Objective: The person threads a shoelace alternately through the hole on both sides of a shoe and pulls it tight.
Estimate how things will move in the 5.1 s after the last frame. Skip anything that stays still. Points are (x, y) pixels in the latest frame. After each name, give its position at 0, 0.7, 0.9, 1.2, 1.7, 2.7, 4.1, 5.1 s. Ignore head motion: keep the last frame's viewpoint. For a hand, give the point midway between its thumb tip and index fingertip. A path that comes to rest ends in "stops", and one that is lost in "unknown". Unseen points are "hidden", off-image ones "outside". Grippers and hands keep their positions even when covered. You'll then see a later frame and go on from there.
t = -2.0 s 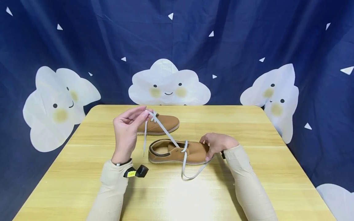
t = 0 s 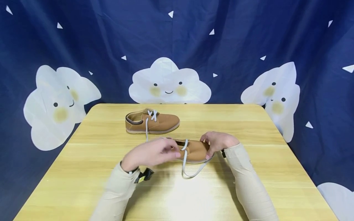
white shoelace: (185, 150) (186, 155) (187, 157) (179, 152) (181, 145) (187, 141) (192, 147) (189, 148)
left hand: (176, 154) (189, 167) (190, 161) (187, 149) (180, 132) (188, 139) (176, 143) (180, 149)
right hand: (202, 151) (203, 152) (202, 150) (193, 146) (182, 140) (186, 126) (184, 133) (183, 136)

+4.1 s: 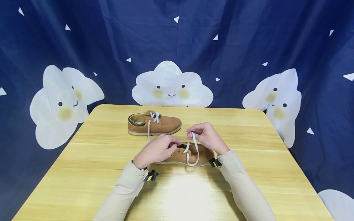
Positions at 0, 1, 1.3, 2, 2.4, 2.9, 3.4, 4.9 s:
white shoelace: (194, 150) (191, 151) (191, 150) (191, 152) (190, 152) (190, 152) (190, 152) (185, 148)
left hand: (178, 145) (182, 151) (184, 151) (186, 148) (185, 149) (186, 147) (182, 147) (178, 165)
right hand: (186, 135) (185, 138) (184, 140) (190, 140) (194, 147) (195, 154) (193, 157) (193, 154)

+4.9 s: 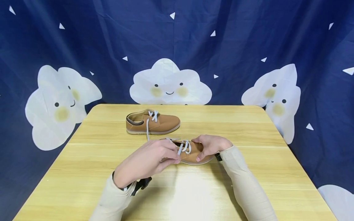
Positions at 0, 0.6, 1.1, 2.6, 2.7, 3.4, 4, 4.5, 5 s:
left hand: (177, 164) (167, 172) (165, 177) (184, 141) (184, 139) (180, 149) (178, 147) (174, 148) (175, 145)
right hand: (192, 153) (194, 149) (193, 145) (187, 144) (187, 143) (184, 139) (183, 136) (182, 135) (180, 134)

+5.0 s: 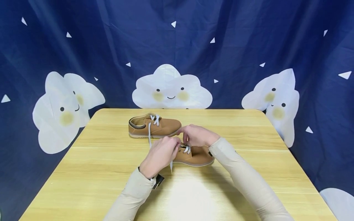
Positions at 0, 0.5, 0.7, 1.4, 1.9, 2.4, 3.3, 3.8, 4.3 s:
left hand: (177, 147) (180, 147) (181, 148) (177, 151) (177, 156) (178, 152) (185, 164) (184, 163) (182, 160)
right hand: (181, 137) (182, 139) (182, 137) (191, 143) (193, 152) (193, 152) (183, 141) (181, 137) (188, 141)

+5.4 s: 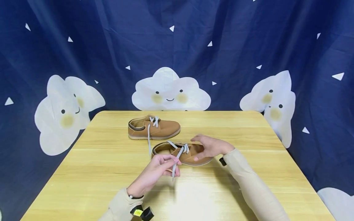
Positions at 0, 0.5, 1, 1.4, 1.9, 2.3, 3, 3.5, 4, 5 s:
white shoelace: (180, 153) (177, 156) (184, 144) (187, 145) (184, 147) (184, 149) (182, 148) (182, 149) (181, 147) (178, 155)
left hand: (178, 163) (173, 161) (173, 148) (177, 154) (177, 154) (177, 154) (173, 155) (177, 159) (177, 163) (163, 192)
right hand: (190, 151) (176, 161) (179, 135) (181, 138) (183, 143) (180, 147) (177, 145) (178, 143) (189, 151) (192, 155)

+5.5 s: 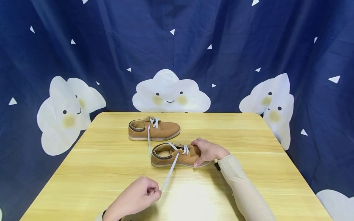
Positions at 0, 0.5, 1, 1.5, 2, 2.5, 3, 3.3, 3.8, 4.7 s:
white shoelace: (178, 155) (177, 155) (178, 155) (178, 153) (178, 148) (180, 145) (184, 149) stops
left hand: (156, 199) (156, 194) (157, 189) (159, 174) (164, 147) (176, 146) (176, 144) stops
right hand: (192, 156) (190, 154) (176, 142) (168, 144) (170, 129) (174, 116) (179, 140) (182, 148) (184, 150) (183, 152)

